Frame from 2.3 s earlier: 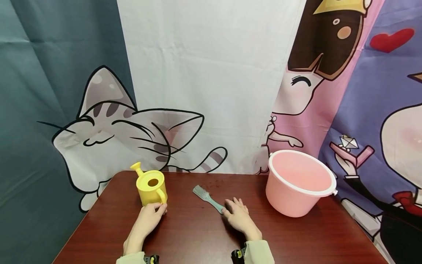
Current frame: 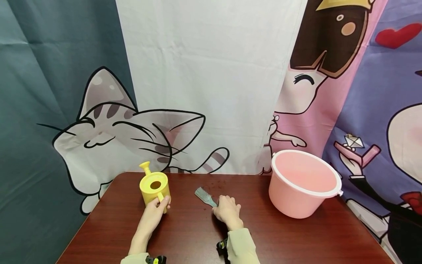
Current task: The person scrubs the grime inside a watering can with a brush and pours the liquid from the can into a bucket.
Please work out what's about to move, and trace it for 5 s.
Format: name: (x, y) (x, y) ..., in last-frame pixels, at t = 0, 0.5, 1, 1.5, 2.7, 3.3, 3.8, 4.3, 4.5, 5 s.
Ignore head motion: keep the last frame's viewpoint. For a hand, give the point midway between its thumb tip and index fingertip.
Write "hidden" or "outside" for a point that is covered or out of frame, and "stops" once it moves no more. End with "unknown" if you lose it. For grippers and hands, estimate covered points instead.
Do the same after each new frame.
yellow watering can: (154, 188) (154, 189) (154, 189) (158, 190) (177, 188) (181, 188) (183, 188) (184, 190) stops
gray-green scrub brush: (210, 200) (210, 202) (212, 199) (214, 194) (219, 179) (209, 186) (207, 189) (207, 187) (205, 189) (200, 190)
left hand: (167, 201) (165, 203) (162, 203) (160, 202) (177, 204) (184, 206) (185, 206) (186, 209) stops
right hand: (215, 210) (215, 212) (216, 210) (220, 200) (224, 185) (218, 191) (215, 192) (214, 190) (211, 191) (204, 192)

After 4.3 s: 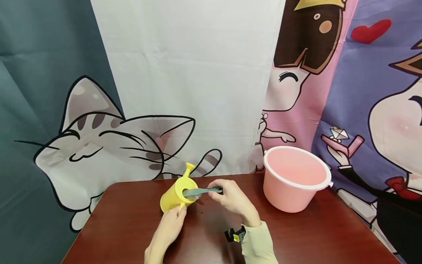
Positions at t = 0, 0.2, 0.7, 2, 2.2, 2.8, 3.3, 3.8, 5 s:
gray-green scrub brush: (201, 191) (199, 192) (194, 194) (195, 198) stops
right hand: (208, 193) (206, 194) (198, 196) (201, 199) (203, 198) (202, 198) (197, 200) (201, 198) (197, 199)

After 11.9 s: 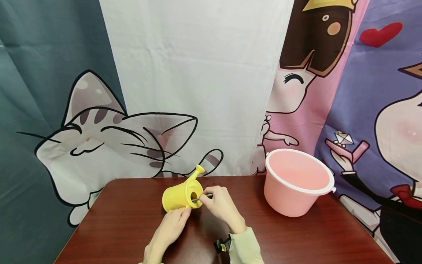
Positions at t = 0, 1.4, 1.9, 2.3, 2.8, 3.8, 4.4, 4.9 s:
right hand: (200, 200) (200, 201) (199, 202) (195, 206) (200, 202) (196, 204) (201, 202) (194, 205)

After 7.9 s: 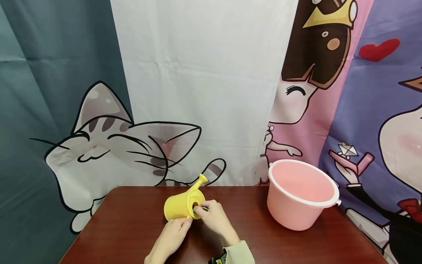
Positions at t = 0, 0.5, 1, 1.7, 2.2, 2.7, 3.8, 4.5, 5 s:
right hand: (195, 214) (199, 212) (201, 211) (198, 214) (203, 210) (198, 214) (203, 212) (197, 213) (195, 214)

